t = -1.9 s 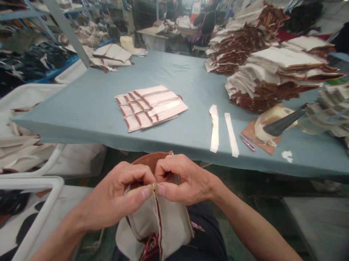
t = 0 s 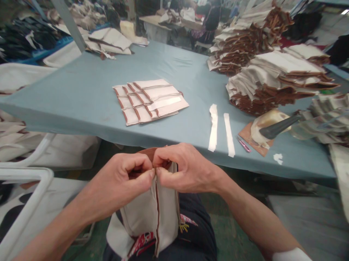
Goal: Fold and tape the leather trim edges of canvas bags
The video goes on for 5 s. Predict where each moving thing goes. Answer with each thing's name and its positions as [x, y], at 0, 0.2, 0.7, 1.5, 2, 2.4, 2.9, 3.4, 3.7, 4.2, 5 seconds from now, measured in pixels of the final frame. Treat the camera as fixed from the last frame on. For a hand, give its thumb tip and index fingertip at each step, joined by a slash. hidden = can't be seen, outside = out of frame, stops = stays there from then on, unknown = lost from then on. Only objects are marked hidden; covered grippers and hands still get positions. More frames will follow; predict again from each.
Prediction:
canvas bag with brown leather trim: [150, 205] [150, 203] [150, 203] [137, 204] [138, 206] [145, 201] [156, 194] [162, 190] [161, 197] [155, 196] [150, 199]
left hand: [152, 173]/[142, 185] [149, 171]/[146, 180] [157, 174]/[145, 182] [141, 178]/[131, 194] [135, 174]/[130, 189] [133, 174]/[137, 179] [131, 176]/[142, 178] [148, 186]/[157, 177] [145, 178]/[151, 176] unknown
right hand: [160, 171]/[163, 175] [160, 169]/[161, 172] [157, 168]/[160, 171] [145, 180]/[148, 177] [142, 182]/[149, 180] [143, 174]/[147, 175] [150, 174]/[160, 173] [157, 172]/[156, 174] [158, 180]/[157, 181] [150, 182]/[150, 183] [150, 183]/[151, 184]

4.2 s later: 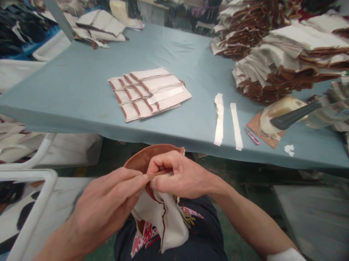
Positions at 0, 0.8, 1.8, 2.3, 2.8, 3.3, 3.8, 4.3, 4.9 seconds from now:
canvas bag with brown leather trim: [160, 202] [155, 206] [161, 211] [169, 202] [166, 202] [178, 210] [166, 177] [172, 180] [172, 197]
right hand: [154, 187]/[154, 188] [153, 188]/[155, 188] [153, 192]/[158, 196] [175, 171]/[178, 168] [173, 172]/[182, 179] [173, 169]/[183, 174] [173, 161]/[172, 168] [164, 175]/[172, 171] [159, 174]/[178, 179]

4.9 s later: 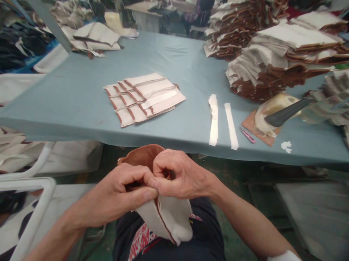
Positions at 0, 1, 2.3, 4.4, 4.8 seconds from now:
canvas bag with brown leather trim: [161, 200] [130, 210] [173, 197] [149, 216] [154, 220]
left hand: [152, 185]/[145, 199] [112, 189]/[107, 209] [154, 174]/[158, 180] [129, 184]/[135, 193] [137, 167]/[124, 195]
right hand: [147, 178]/[167, 182] [128, 198]/[137, 195] [162, 187]/[182, 183] [129, 197]/[154, 185] [145, 189]/[160, 189]

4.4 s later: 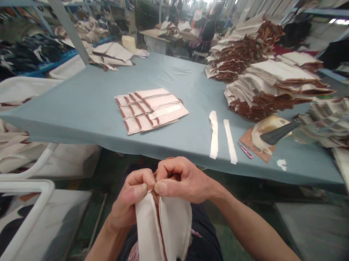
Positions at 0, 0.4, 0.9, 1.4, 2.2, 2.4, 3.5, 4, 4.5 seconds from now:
canvas bag with brown leather trim: [162, 219] [168, 222] [161, 214] [170, 213] [179, 219] [178, 220] [173, 224] [182, 220] [171, 212]
left hand: [146, 186]/[145, 198] [154, 171]/[139, 197] [148, 177]/[123, 201] [130, 172]/[134, 190] [166, 184]/[167, 194] [162, 181]/[164, 191] [158, 187]/[154, 199] unknown
right hand: [148, 197]/[166, 189] [161, 191]/[173, 193] [169, 182]/[179, 179] [184, 191]/[187, 185] [167, 189]/[176, 182] [166, 192]/[176, 183] [164, 187]/[170, 190] [160, 164]/[177, 180] [145, 174]/[153, 177]

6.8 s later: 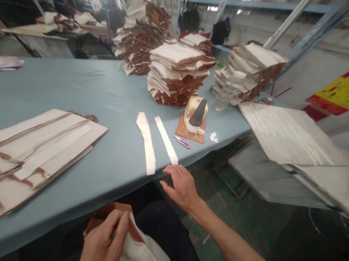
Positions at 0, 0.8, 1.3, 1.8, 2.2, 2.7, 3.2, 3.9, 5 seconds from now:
canvas bag with brown leather trim: [131, 236] [144, 218] [147, 220] [145, 216] [123, 202] [128, 203] [121, 202] outside outside
white tape strip: [147, 142] [148, 141] [148, 142] [146, 134] [143, 107] [136, 95] [98, 90] [132, 220] outside
left hand: [128, 218]/[125, 235] [144, 180]/[145, 175] [148, 180]/[150, 171] [149, 177]/[151, 165] [150, 181]/[155, 167] [151, 189]/[158, 173] [151, 178]/[153, 166] outside/[136, 203] outside
right hand: [163, 180]/[162, 173] [153, 165]/[153, 170] [155, 147]/[154, 152] [146, 123]/[146, 126] [140, 88]/[139, 92] [135, 79]/[134, 81] [88, 76]/[89, 82] [149, 238]/[165, 216] outside

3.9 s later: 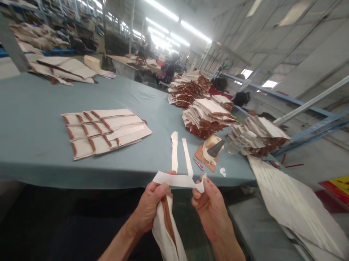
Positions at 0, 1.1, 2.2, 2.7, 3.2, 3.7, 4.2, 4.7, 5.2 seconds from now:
canvas bag with brown leather trim: [167, 228] outside [142, 257] [130, 241] [123, 244] [123, 244] [127, 240] [136, 239] [132, 246]
white tape strip: [179, 181] [133, 208] [149, 217] [138, 219] [131, 221] [129, 221] [131, 222] [133, 228] [129, 231]
left hand: [171, 182]/[176, 177] [125, 211]/[129, 219] [115, 247]/outside [130, 219]/[137, 228] [128, 220]/[128, 237] [128, 220]/[130, 235] [125, 226]/[129, 236] [124, 229]/[127, 231] [121, 227]/[124, 233]
right hand: [203, 178]/[200, 184] [131, 204]/[127, 208] [148, 210]/[147, 221] [135, 222]/[133, 231] [130, 223]/[129, 230] [130, 223]/[131, 231] [126, 224]/[137, 227] [120, 227]/[133, 226] [124, 219]/[126, 220]

